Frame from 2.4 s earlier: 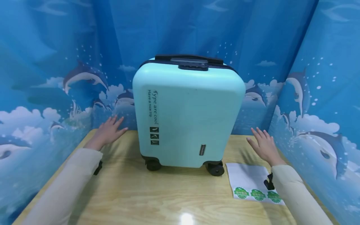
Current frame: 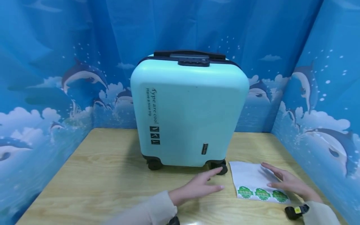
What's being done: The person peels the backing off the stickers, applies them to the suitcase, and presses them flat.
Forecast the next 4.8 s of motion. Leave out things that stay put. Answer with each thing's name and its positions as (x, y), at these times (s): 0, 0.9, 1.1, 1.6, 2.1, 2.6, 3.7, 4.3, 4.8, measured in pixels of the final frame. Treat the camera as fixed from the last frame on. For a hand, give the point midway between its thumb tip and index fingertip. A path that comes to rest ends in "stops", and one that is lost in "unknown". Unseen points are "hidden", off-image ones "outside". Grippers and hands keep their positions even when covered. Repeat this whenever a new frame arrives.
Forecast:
white sticker backing sheet: (257, 181) (257, 181) (256, 182) (252, 190) (241, 194) (233, 200) (200, 195) (191, 193) (190, 191)
round green sticker: (245, 193) (245, 193) (246, 195) (243, 206) (227, 207) (219, 216) (182, 210) (174, 207) (173, 206)
left hand: (223, 177) (250, 184) (247, 187) (241, 196) (228, 199) (219, 209) (181, 192) (172, 190) (171, 188)
right hand: (264, 173) (267, 177) (265, 179) (262, 186) (254, 194) (247, 198) (211, 194) (202, 191) (201, 189)

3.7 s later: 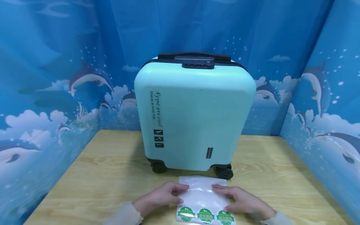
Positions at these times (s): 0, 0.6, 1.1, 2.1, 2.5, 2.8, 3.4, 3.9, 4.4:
white sticker backing sheet: (204, 200) (195, 197) (194, 195) (194, 192) stops
round green sticker: (186, 214) (178, 212) (177, 210) (176, 209) (176, 209) (176, 209) (178, 209) (180, 208) (181, 209)
left hand: (186, 196) (176, 193) (175, 191) (164, 200) (166, 198) (171, 193) (176, 196) stops
right hand: (216, 199) (207, 195) (205, 193) (182, 208) (181, 207) stops

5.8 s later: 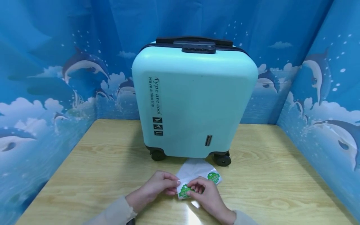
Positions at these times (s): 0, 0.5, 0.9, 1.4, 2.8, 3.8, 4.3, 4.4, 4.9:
white sticker backing sheet: (195, 175) (193, 174) (189, 173) (187, 173) (184, 172) (194, 174) stops
round green sticker: (186, 191) (187, 189) (188, 188) (190, 186) (189, 191) (190, 193) (191, 192) (191, 192) (193, 191)
left hand: (179, 184) (182, 185) (183, 186) (184, 188) (186, 190) (180, 187) (177, 187) stops
right hand: (186, 191) (186, 191) (187, 191) (187, 191) (189, 195) (193, 194) (195, 194) (195, 194) (198, 192)

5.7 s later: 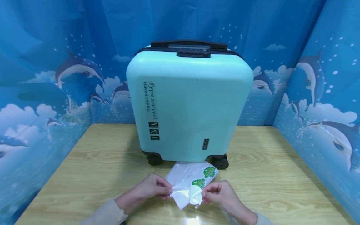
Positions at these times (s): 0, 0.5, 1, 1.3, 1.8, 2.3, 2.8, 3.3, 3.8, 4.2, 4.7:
white sticker backing sheet: (190, 180) (188, 183) (192, 194) (191, 197) stops
round green sticker: (195, 195) (205, 187) (204, 188) (199, 184) (195, 168) (194, 155) (195, 149) (196, 149) (190, 141) (190, 130) (192, 122)
left hand: (172, 192) (168, 193) (168, 194) (168, 191) (181, 176) (189, 165) (192, 158) (192, 158) (182, 143) (180, 132) (182, 122)
right hand: (202, 195) (211, 188) (211, 190) (206, 186) (201, 172) (201, 159) (198, 152) (197, 150) (199, 145) (199, 132) (201, 123)

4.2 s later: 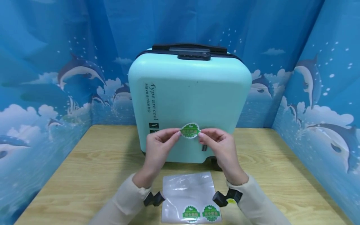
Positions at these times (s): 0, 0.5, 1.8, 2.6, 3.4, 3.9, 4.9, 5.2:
round green sticker: (190, 131) (192, 122) (190, 97) (190, 95) stops
left hand: (180, 132) (182, 123) (180, 98) (180, 96) (180, 95) (179, 94) (190, 88) (194, 88)
right hand: (199, 133) (200, 124) (200, 98) stops

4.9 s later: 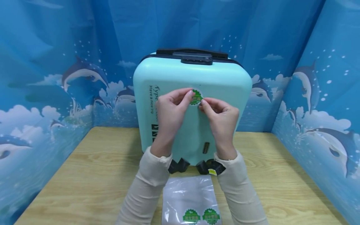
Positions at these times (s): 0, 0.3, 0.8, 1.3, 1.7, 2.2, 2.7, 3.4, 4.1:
left hand: (193, 90) (197, 91) (200, 93) (202, 97) (201, 109) (191, 136) (187, 173) (184, 200) (181, 203)
right hand: (202, 98) (202, 99) (202, 101) (204, 110) (206, 128) (203, 154) (202, 173) (199, 196) (197, 207)

